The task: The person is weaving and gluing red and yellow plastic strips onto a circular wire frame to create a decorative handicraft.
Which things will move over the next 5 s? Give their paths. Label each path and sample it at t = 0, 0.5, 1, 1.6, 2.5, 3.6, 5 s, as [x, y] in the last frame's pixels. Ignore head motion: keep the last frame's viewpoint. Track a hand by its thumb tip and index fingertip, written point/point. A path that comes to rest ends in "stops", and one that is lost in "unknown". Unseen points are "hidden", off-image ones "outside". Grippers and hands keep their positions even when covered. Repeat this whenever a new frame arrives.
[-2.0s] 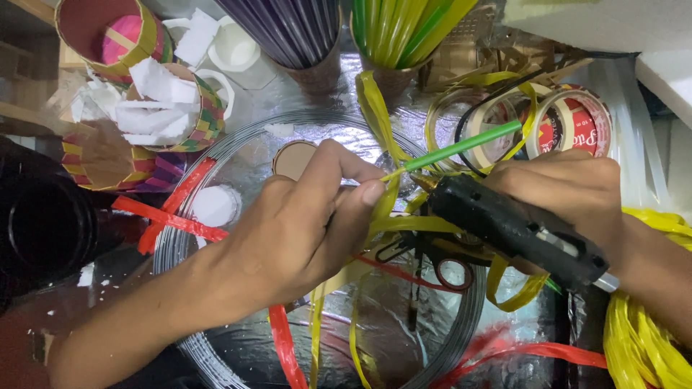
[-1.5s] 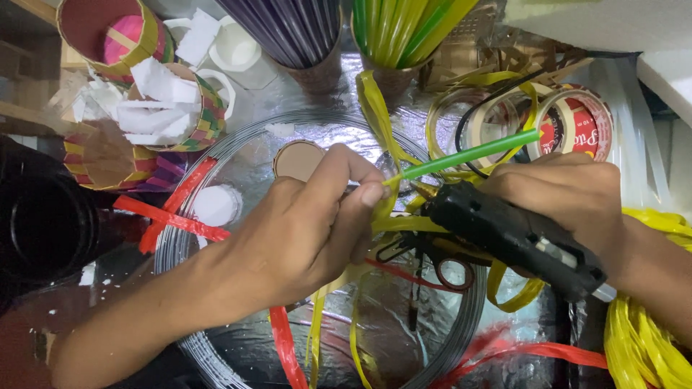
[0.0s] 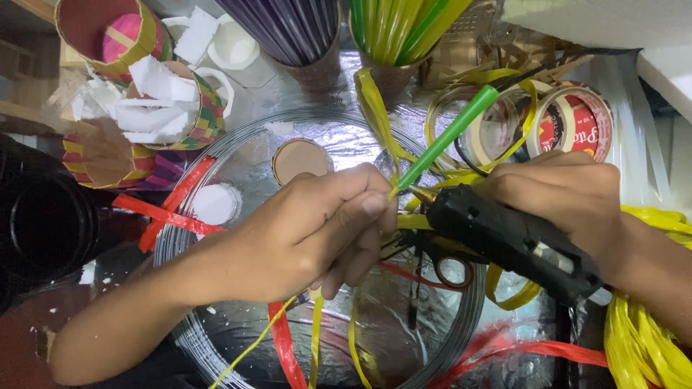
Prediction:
black hot glue gun: [512, 239] [512, 239] [527, 228] [522, 232] [523, 223] [290, 165] [299, 163]
green straw on a yellow-wrapped wire: [440, 145] [436, 144] [456, 151] [444, 151] [436, 149] [384, 127] [440, 166]
thin red plastic strip: [413, 278] [413, 278] [413, 278] [413, 278] [413, 278] [413, 278] [411, 337]
left hand: [380, 199]/[379, 236] [381, 197]/[378, 237] [384, 193]/[379, 211] [390, 210]/[375, 220] [386, 215]/[371, 221] [292, 221]/[298, 233] [378, 225]/[366, 233]
right hand: [485, 199]/[481, 207] [483, 204]/[485, 208] [505, 205]/[496, 207] [520, 263]/[487, 207] [510, 188]/[503, 211] [311, 203]/[327, 184] [434, 304]/[415, 305]

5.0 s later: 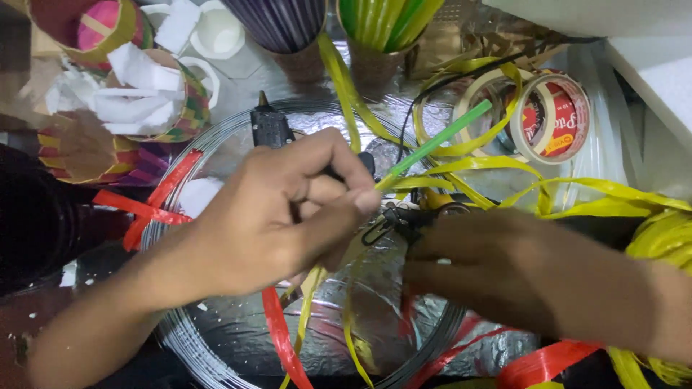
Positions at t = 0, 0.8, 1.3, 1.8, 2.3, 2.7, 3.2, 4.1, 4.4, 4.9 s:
green straw on a yellow-wrapped wire: [432, 144] [449, 156] [448, 156] [449, 155] [447, 159] [449, 161] [463, 181] [487, 253] [488, 247] [465, 237]
thin red plastic strip: [408, 313] [432, 202] [429, 199] [429, 201] [425, 200] [419, 202] [422, 207] [432, 233] [439, 220] [443, 219]
left hand: [373, 205]/[361, 214] [391, 191]/[382, 201] [386, 184]/[380, 200] [388, 188]/[383, 195] [395, 186]/[380, 205] [397, 192]/[384, 211] [407, 206]/[394, 228] [418, 262]/[356, 266] [423, 260]/[381, 285] [426, 253]/[381, 282]
right hand: [428, 284]/[409, 287] [431, 223]/[456, 238] [430, 218]/[452, 234] [428, 218]/[456, 227] [424, 218]/[447, 228] [419, 227]/[419, 218] [428, 228]/[412, 220] [428, 233]/[408, 212] [441, 198]/[416, 192] [458, 201]/[415, 202]

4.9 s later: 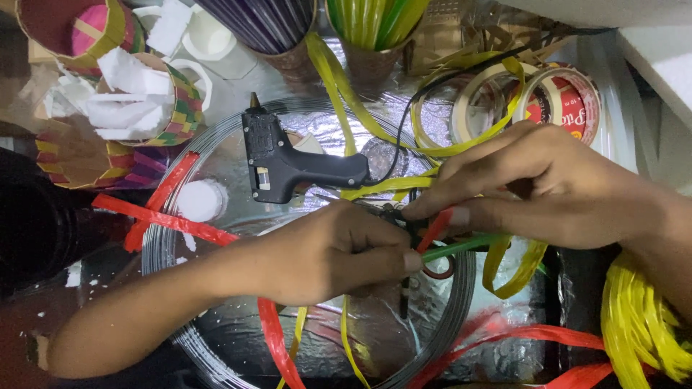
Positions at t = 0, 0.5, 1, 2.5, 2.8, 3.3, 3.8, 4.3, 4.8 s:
green straw on a yellow-wrapped wire: [460, 246] [443, 230] [428, 215] [462, 193] [462, 191] [478, 203] [466, 194] [450, 174] [437, 147]
thin red plastic strip: [435, 229] [426, 227] [416, 225] [417, 223] [420, 217] [421, 221] [421, 221] [417, 220] [514, 232]
left hand: [419, 263]/[374, 292] [410, 235]/[373, 265] [406, 224]/[383, 261] [405, 225]/[388, 263] [409, 244]/[387, 205] [394, 223]/[414, 200] [394, 216]/[407, 201] [392, 212]/[393, 195] [374, 181]/[373, 169]
right hand: [454, 207]/[409, 209] [448, 236]/[416, 228] [428, 277]/[432, 271] [424, 240]/[412, 218] [423, 230]/[413, 222] [426, 235]/[418, 214] [426, 241]/[414, 208] [426, 252]/[415, 222] [424, 224]/[436, 212]

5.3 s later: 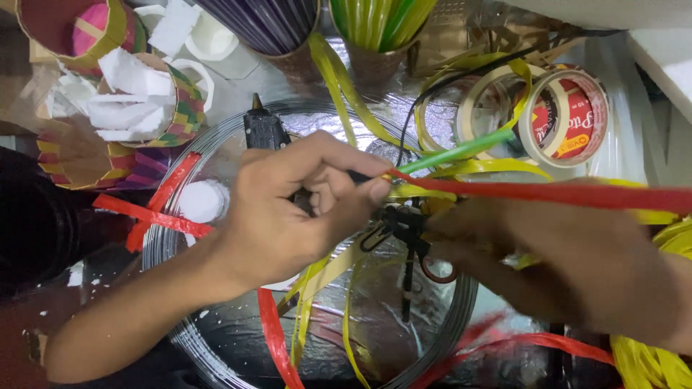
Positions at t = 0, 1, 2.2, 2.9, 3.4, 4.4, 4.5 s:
green straw on a yellow-wrapped wire: [449, 156] hidden [466, 198] [474, 219] [489, 212] [474, 186] [472, 189]
thin red plastic strip: [535, 192] [540, 180] [405, 281] [390, 282] [426, 221] [425, 223] [424, 227]
left hand: [383, 191]/[385, 175] [414, 234]/[426, 222] [397, 213]/[401, 214] [400, 222]/[394, 232] [408, 224]/[411, 222] [402, 225]/[402, 204] [398, 223]/[400, 208]
right hand: [450, 265]/[435, 229] [429, 213]/[430, 203] [442, 270]/[413, 248] [430, 252]/[413, 229] [421, 240]/[421, 208] [425, 250]/[419, 238] [425, 255]/[418, 246]

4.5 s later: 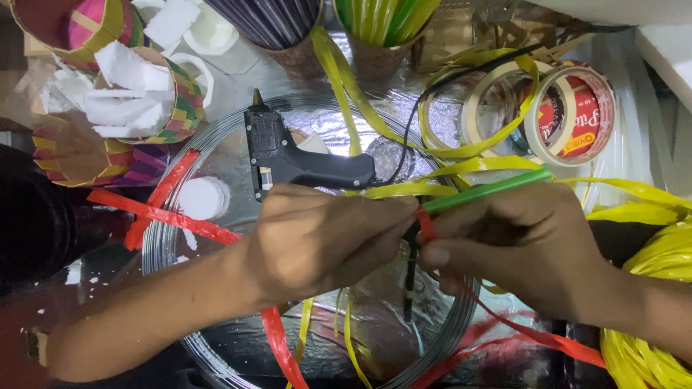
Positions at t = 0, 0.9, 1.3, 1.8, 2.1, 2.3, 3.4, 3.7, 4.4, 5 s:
green straw on a yellow-wrapped wire: [478, 192] [489, 276] [482, 283] [479, 236] [476, 203] [479, 194] [488, 193] [478, 176] [480, 191] [480, 206]
thin red plastic strip: [427, 229] [430, 251] [434, 256] [427, 236] [428, 240] [418, 227] [423, 210] [422, 205] [425, 222] [432, 236]
left hand: [401, 226]/[404, 211] [419, 261]/[416, 268] [422, 276]/[419, 280] [420, 243]/[415, 252] [408, 227]/[424, 209] [407, 220]/[415, 213] [411, 222]/[413, 211] [408, 221]/[411, 207] [414, 237]/[415, 243] [419, 242]/[430, 263]
right hand: [428, 258]/[421, 248] [439, 236]/[435, 232] [457, 236]/[436, 235] [439, 271]/[423, 255] [451, 290]/[436, 272] [434, 281]/[415, 263] [429, 230]/[431, 205] [440, 220]/[430, 201] [435, 229]/[421, 208] [439, 247]/[419, 222]

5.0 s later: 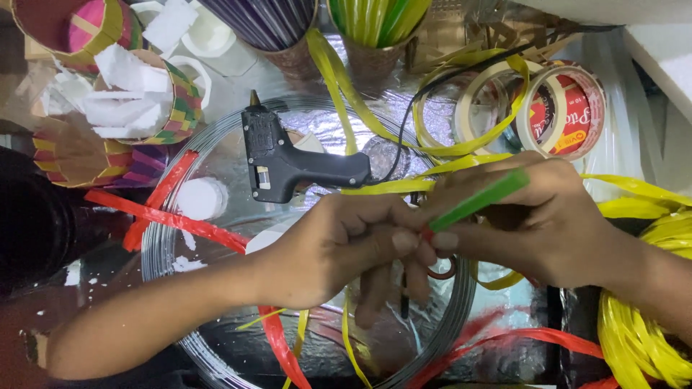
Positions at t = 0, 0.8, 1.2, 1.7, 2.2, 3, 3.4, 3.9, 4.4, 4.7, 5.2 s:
green straw on a yellow-wrapped wire: [474, 203] [490, 176] [527, 211] [562, 248] [518, 182] [490, 168] [489, 182] [509, 246] [520, 208] [502, 161] [551, 222]
thin red plastic strip: [427, 233] [444, 229] [461, 259] [471, 252] [447, 201] [443, 218] [453, 244] [460, 300] [451, 231] [448, 216] [456, 230]
left hand: [414, 239]/[426, 260] [403, 263]/[420, 258] [405, 284]/[421, 284] [402, 249]/[430, 289] [414, 240]/[412, 245] [411, 244]/[424, 275] [419, 280]/[404, 323] [421, 324]/[369, 344] [388, 241]/[396, 256] [395, 249]/[404, 248] [407, 235]/[399, 272]
right hand: [434, 244]/[414, 220] [442, 239]/[431, 218] [448, 254]/[436, 249] [446, 262]/[448, 245] [443, 213]/[437, 193] [450, 222]/[457, 211] [445, 246]/[434, 224] [452, 298]/[436, 301] [446, 225]/[429, 237] [448, 218]/[434, 209] [457, 230]/[434, 211]

